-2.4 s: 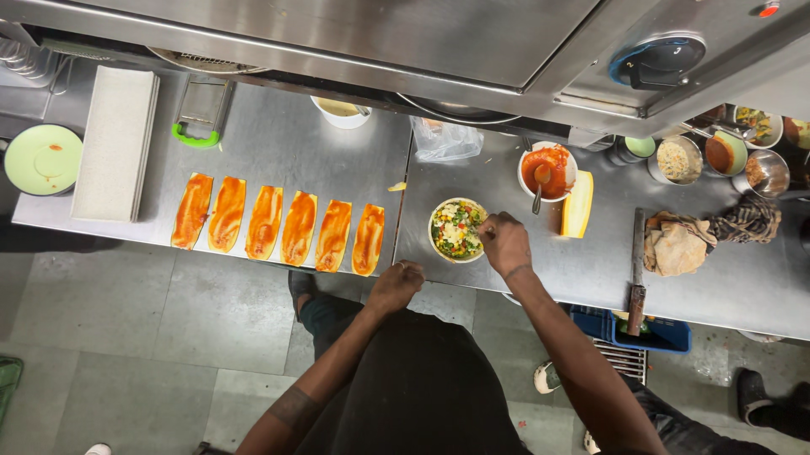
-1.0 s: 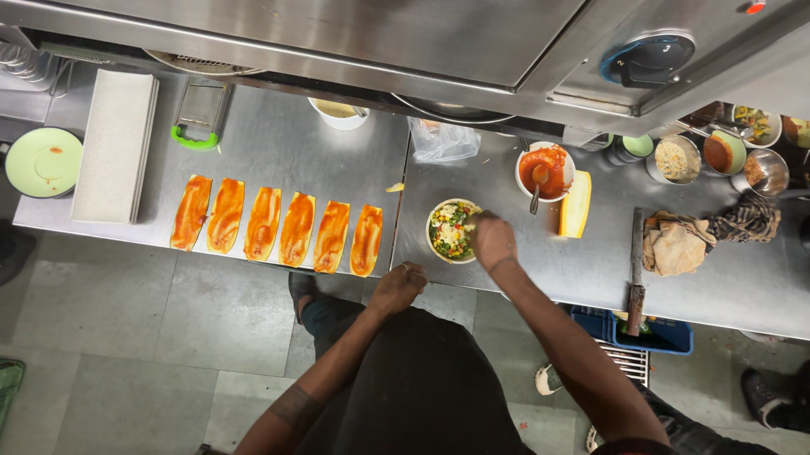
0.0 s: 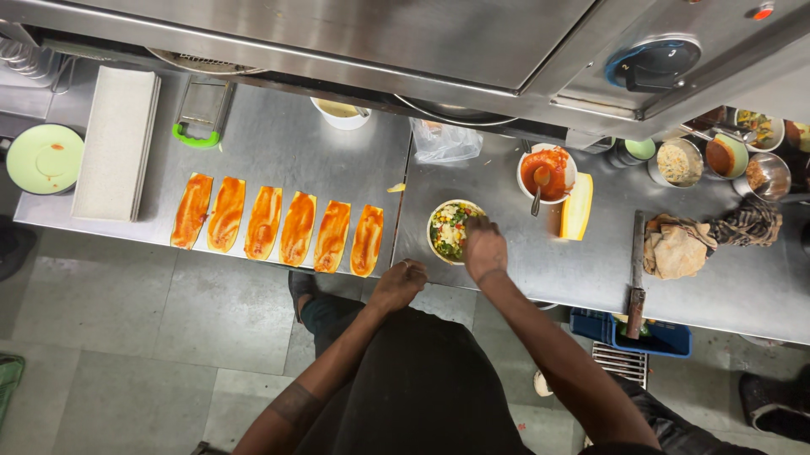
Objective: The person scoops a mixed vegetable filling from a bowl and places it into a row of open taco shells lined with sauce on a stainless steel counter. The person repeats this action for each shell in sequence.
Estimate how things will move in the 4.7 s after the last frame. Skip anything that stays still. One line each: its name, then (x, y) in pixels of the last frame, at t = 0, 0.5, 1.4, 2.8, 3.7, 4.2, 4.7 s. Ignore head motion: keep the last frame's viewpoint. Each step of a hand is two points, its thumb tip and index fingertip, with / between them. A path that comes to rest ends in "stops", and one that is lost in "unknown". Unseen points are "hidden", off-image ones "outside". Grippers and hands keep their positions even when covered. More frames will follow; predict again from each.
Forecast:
right hand: (468, 237)/(470, 220) (479, 242)/(475, 237) (488, 228)/(478, 223) (471, 248)/(479, 222) (483, 242)/(480, 224) (467, 245)/(467, 223) (477, 235)/(469, 221)

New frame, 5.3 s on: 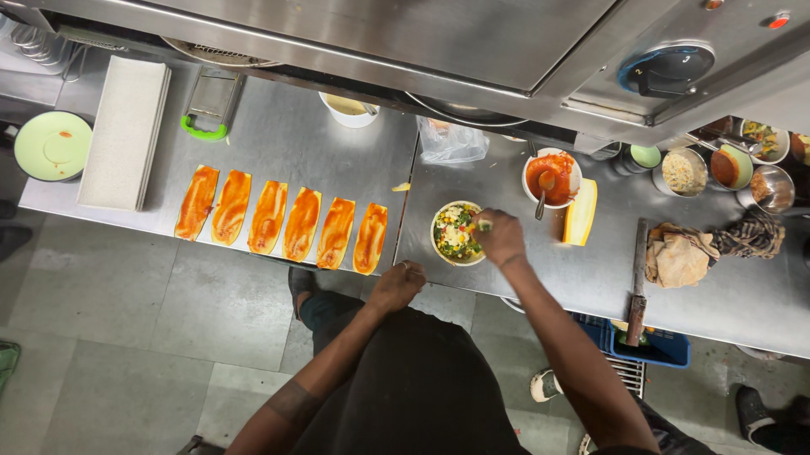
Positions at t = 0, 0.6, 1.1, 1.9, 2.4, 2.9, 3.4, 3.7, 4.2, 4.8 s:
portion of mixed vegetable filling: hidden (488, 234) (484, 237) (488, 234) (474, 213) (488, 235) (478, 232) (482, 237) (488, 236) (493, 233)
right hand: (476, 233)/(477, 223) (488, 215)/(477, 217) (479, 221)/(475, 217) (492, 221)/(485, 219) (468, 219)/(474, 212) (485, 218)/(481, 218) (479, 213)/(473, 221) (493, 203)/(489, 223) (485, 208)/(482, 214) (493, 212)/(480, 219)

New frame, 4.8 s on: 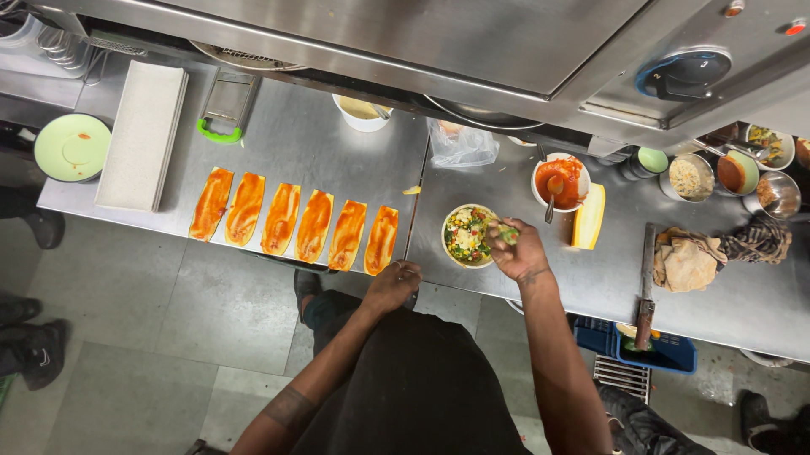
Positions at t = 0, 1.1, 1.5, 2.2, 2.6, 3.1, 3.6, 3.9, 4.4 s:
left hand: (418, 278)/(416, 270) (419, 275)/(417, 269) (418, 275)/(416, 269) (398, 277)/(398, 275) (404, 279)/(401, 273) (405, 278)/(404, 275) (407, 279)/(408, 275) (405, 277)/(405, 273) (350, 269)/(349, 263)
right hand: (505, 214)/(492, 222) (524, 212)/(507, 223) (515, 212)/(511, 226) (493, 216)/(491, 215) (464, 224)/(486, 218) (495, 219)/(485, 222) (488, 230)/(484, 224) (508, 199)/(496, 228) (497, 204)/(491, 210)

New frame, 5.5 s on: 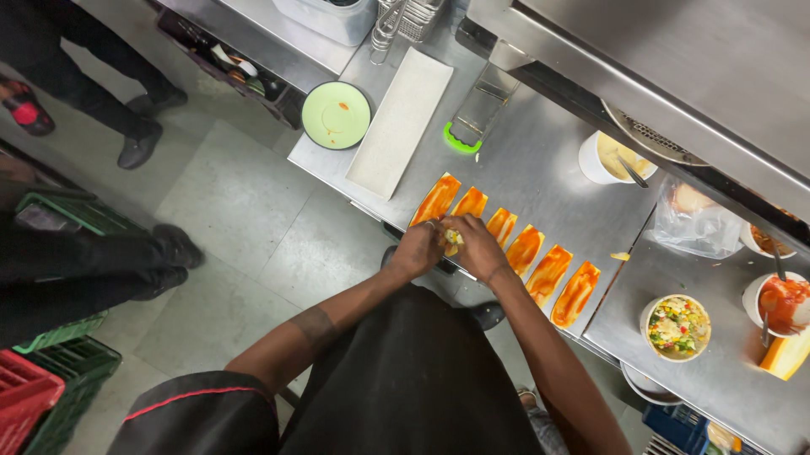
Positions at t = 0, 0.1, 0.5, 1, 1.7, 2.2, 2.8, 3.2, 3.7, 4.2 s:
left hand: (443, 240)/(442, 234) (442, 238)/(443, 234) (447, 235)/(448, 233) (446, 228)/(446, 228) (617, 309)/(617, 306) (651, 340)/(644, 329) (666, 326)/(652, 317) (670, 336)/(653, 318) (665, 338)/(651, 315) (663, 337)/(651, 317)
right hand: (463, 245)/(446, 224) (464, 244)/(456, 224) (458, 240)/(456, 230) (523, 244)/(512, 231) (683, 342)/(703, 322) (713, 334)/(736, 324) (714, 335)/(725, 323) (701, 319)/(700, 311) (691, 339)/(693, 315) (688, 332)/(689, 315)

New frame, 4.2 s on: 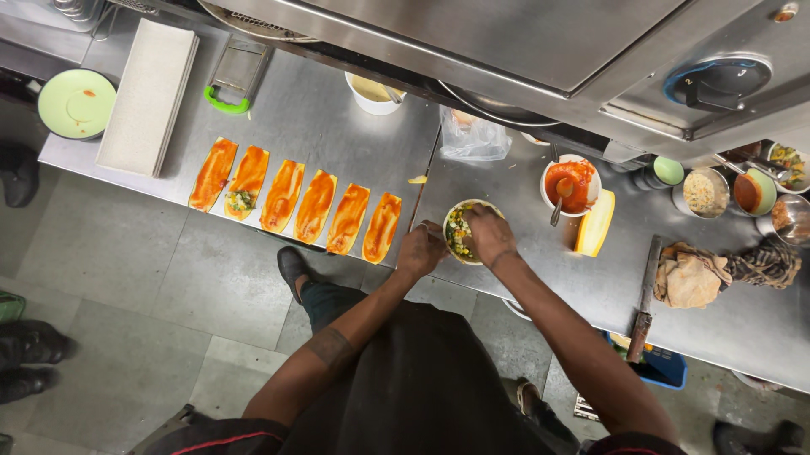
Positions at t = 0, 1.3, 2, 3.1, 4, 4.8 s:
right hand: (469, 236)/(467, 220) (474, 225)/(477, 216) (460, 237)/(462, 214) (471, 224)/(473, 210) (470, 226)/(469, 211) (499, 214)/(489, 212)

